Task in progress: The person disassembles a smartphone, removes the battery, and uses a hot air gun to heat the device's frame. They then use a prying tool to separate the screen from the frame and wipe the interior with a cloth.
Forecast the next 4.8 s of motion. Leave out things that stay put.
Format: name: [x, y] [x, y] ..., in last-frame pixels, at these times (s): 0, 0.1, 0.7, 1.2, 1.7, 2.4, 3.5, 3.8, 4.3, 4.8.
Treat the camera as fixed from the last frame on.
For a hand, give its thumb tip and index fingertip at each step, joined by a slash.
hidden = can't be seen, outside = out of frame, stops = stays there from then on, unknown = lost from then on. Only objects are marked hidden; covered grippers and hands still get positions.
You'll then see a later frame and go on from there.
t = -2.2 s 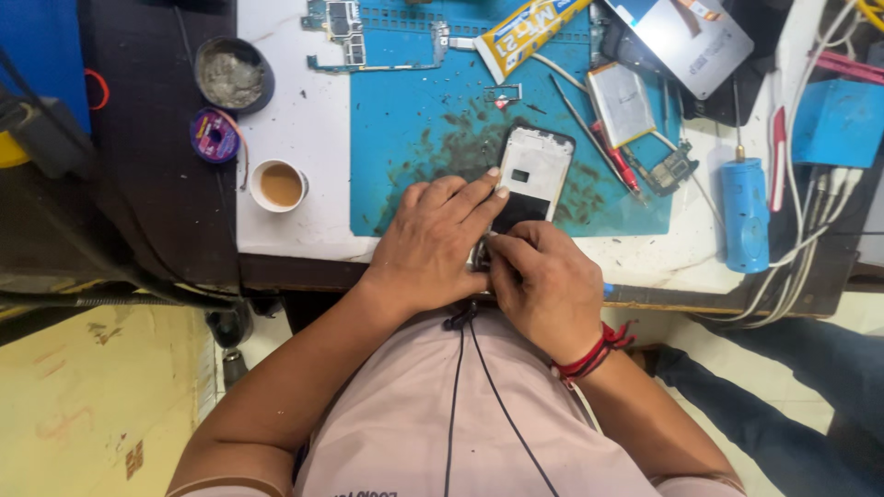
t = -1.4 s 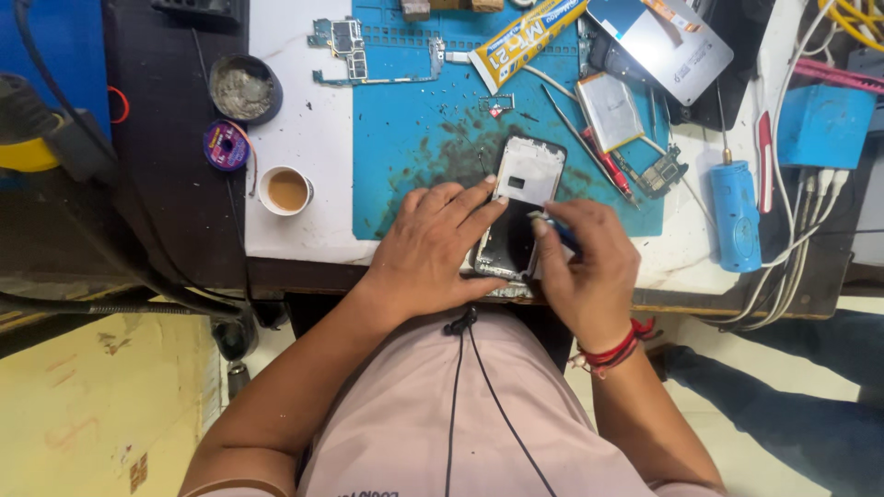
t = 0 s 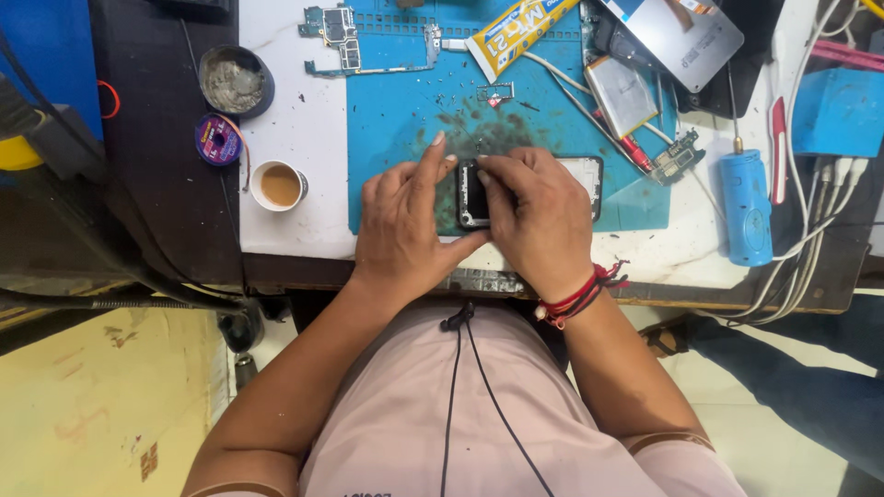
blue-handled prying tool: hidden hidden hidden hidden hidden [508, 207] [500, 192] [494, 153] [495, 155] [489, 160]
left hand: [485, 241]/[435, 136] [484, 236]/[432, 136] [476, 233]/[417, 129] [480, 237]/[417, 127] [480, 238]/[425, 130] [477, 234]/[441, 134] [439, 336]/[471, 284] [416, 400]/[431, 397] [408, 292]/[405, 276] [391, 277]/[388, 271]
right hand: [487, 177]/[485, 163] [481, 178]/[476, 162] [472, 170]/[468, 154] [469, 189]/[460, 173] [476, 188]/[467, 174] [480, 207]/[474, 193] [476, 193]/[477, 176] [480, 163]/[478, 136] [478, 158]/[474, 138] [472, 165]/[474, 141]

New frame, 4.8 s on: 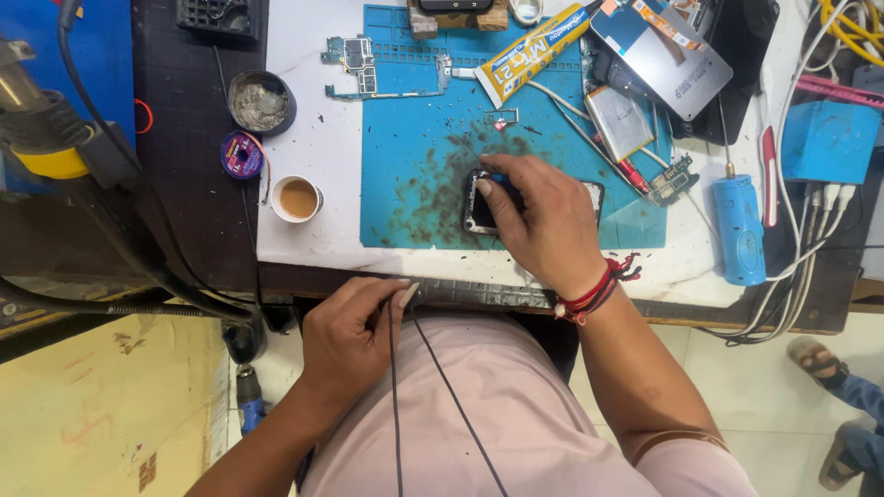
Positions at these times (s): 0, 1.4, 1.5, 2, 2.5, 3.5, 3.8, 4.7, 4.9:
blue-handled prying tool: [500, 179] [501, 188] [501, 189] [494, 234] [516, 272] [538, 216] [545, 199] [543, 221] [542, 220]
left hand: [403, 289]/[401, 282] [427, 342]/[430, 324] [427, 351]/[433, 331] [407, 296]/[411, 290] [448, 248]/[436, 257] [482, 241]/[468, 189] stops
right hand: [484, 185]/[486, 161] [489, 190]/[487, 175] [488, 194]/[487, 173] [482, 240]/[482, 217] [493, 260]/[481, 245] [493, 184]/[488, 170] [491, 188]/[485, 177] [490, 226]/[478, 209] [488, 232]/[476, 213]

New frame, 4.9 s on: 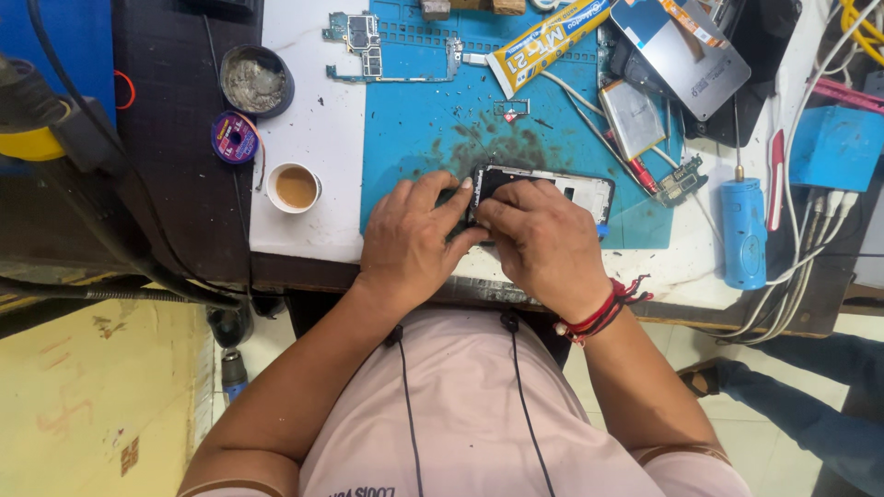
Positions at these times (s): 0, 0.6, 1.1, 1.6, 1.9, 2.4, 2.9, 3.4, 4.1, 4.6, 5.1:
blue-handled prying tool: [547, 221] [509, 223] [540, 229] [538, 230] [539, 229] [536, 230] [536, 232] [536, 231] [546, 229] [544, 230] [548, 223]

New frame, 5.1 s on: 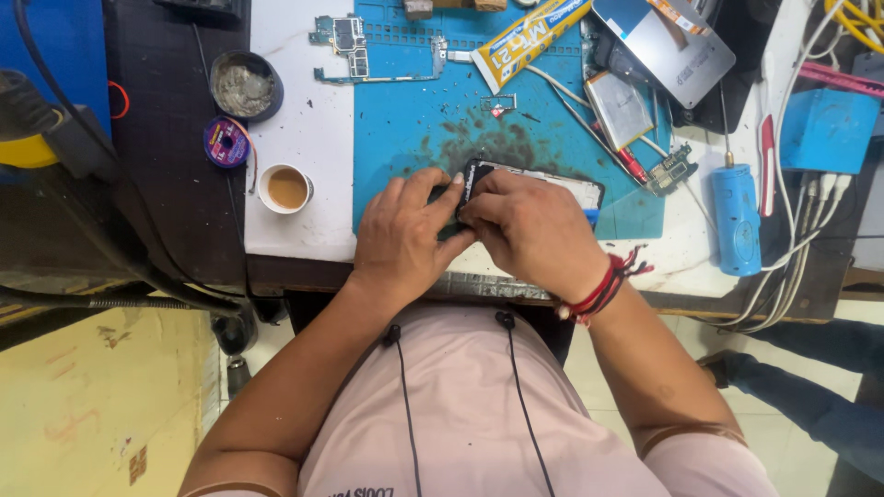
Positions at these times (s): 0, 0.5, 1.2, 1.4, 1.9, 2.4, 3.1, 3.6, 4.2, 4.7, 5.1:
blue-handled prying tool: [539, 215] [556, 215] [581, 215] [569, 201] [537, 165] [538, 167] [528, 164] [550, 161] [542, 168] [551, 172] [555, 173]
left hand: [467, 241]/[460, 183] [481, 236]/[458, 177] [513, 302]/[498, 189] [507, 291]/[499, 191] [506, 294]/[497, 194] [507, 290]/[499, 197] [507, 289]/[501, 196] [512, 286]/[498, 190] [521, 259]/[498, 190] stops
right hand: [474, 229]/[468, 220] [519, 242]/[533, 167] [541, 205]/[570, 186] [551, 180]/[545, 144] [517, 148]/[521, 141] [511, 154]/[514, 145] [508, 160]/[509, 151] [526, 149]/[531, 139] [516, 155]/[520, 145] [515, 160]/[515, 151] [517, 148]/[519, 140]

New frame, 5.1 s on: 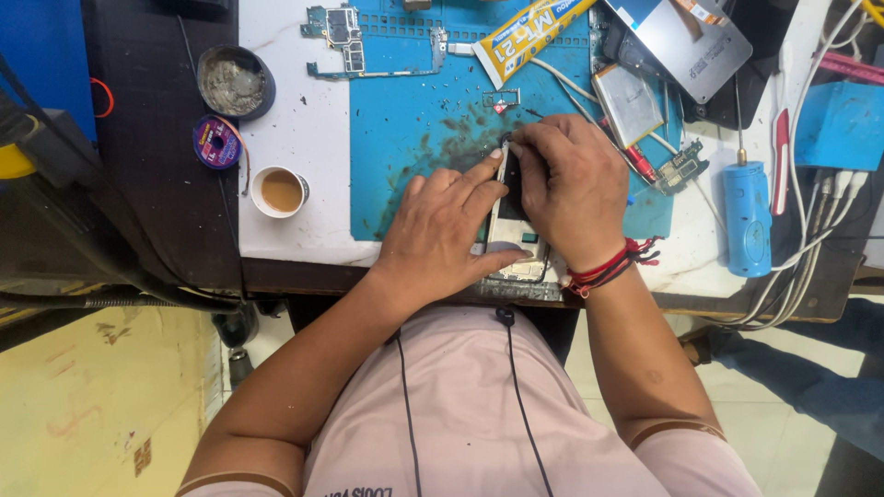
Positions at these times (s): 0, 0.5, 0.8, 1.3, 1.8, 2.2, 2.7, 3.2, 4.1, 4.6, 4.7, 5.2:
blue-handled prying tool: [558, 170] [564, 170] [567, 172] [570, 179] [573, 201] [572, 229] [547, 182] [545, 170] [546, 173] [542, 184] [540, 178] [541, 175]
left hand: [521, 261]/[500, 191] [520, 261]/[499, 191] [519, 261]/[497, 189] [516, 261]/[490, 159] [511, 269]/[498, 156] [507, 266]/[497, 155] [512, 291]/[491, 172] [503, 288]/[489, 185] stops
right hand: [519, 143]/[521, 136] [520, 147]/[517, 140] [519, 162]/[514, 152] [517, 168]/[512, 159] [515, 194]/[506, 183] [518, 232]/[503, 217] [522, 174]/[526, 160] [520, 163]/[521, 149] [521, 167]/[519, 156] [515, 182]/[513, 171] [518, 173]/[516, 161] [518, 164]/[520, 154]

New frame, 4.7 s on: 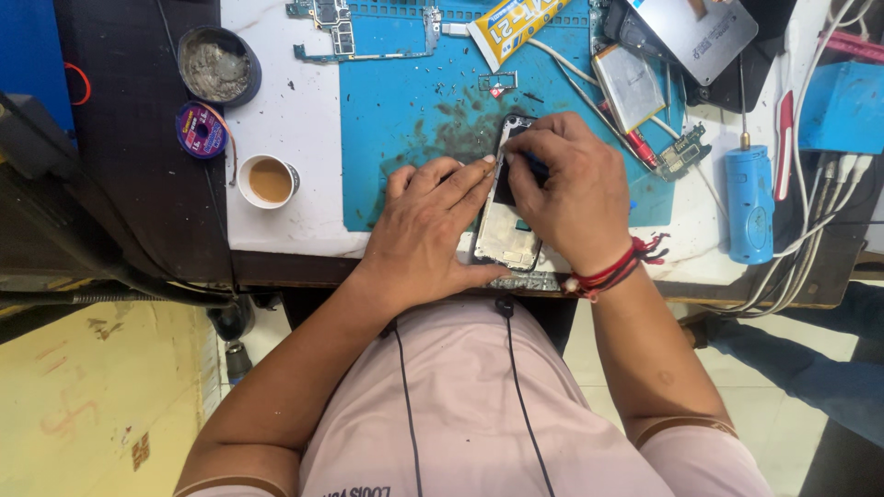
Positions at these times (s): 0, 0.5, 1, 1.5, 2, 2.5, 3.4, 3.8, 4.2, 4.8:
blue-handled prying tool: [536, 166] [537, 163] [538, 167] [537, 163] [539, 166] [532, 171] [538, 170] [534, 172] [528, 195] [529, 194]
left hand: [496, 277]/[490, 175] [496, 277]/[487, 174] [497, 277]/[490, 174] [497, 278]/[488, 173] [498, 279]/[489, 171] [499, 279]/[486, 180] [499, 278]/[487, 179] [499, 277]/[487, 180] [499, 276]/[489, 181] [505, 275]/[484, 193]
right hand: [514, 161]/[512, 149] [514, 151]/[515, 141] [512, 161]/[511, 151] [515, 157]/[514, 147] [513, 162]/[514, 150] [509, 169]/[508, 157] [513, 163]/[514, 153] [512, 170]/[513, 158] [507, 194]/[504, 183] [509, 193]/[506, 184]

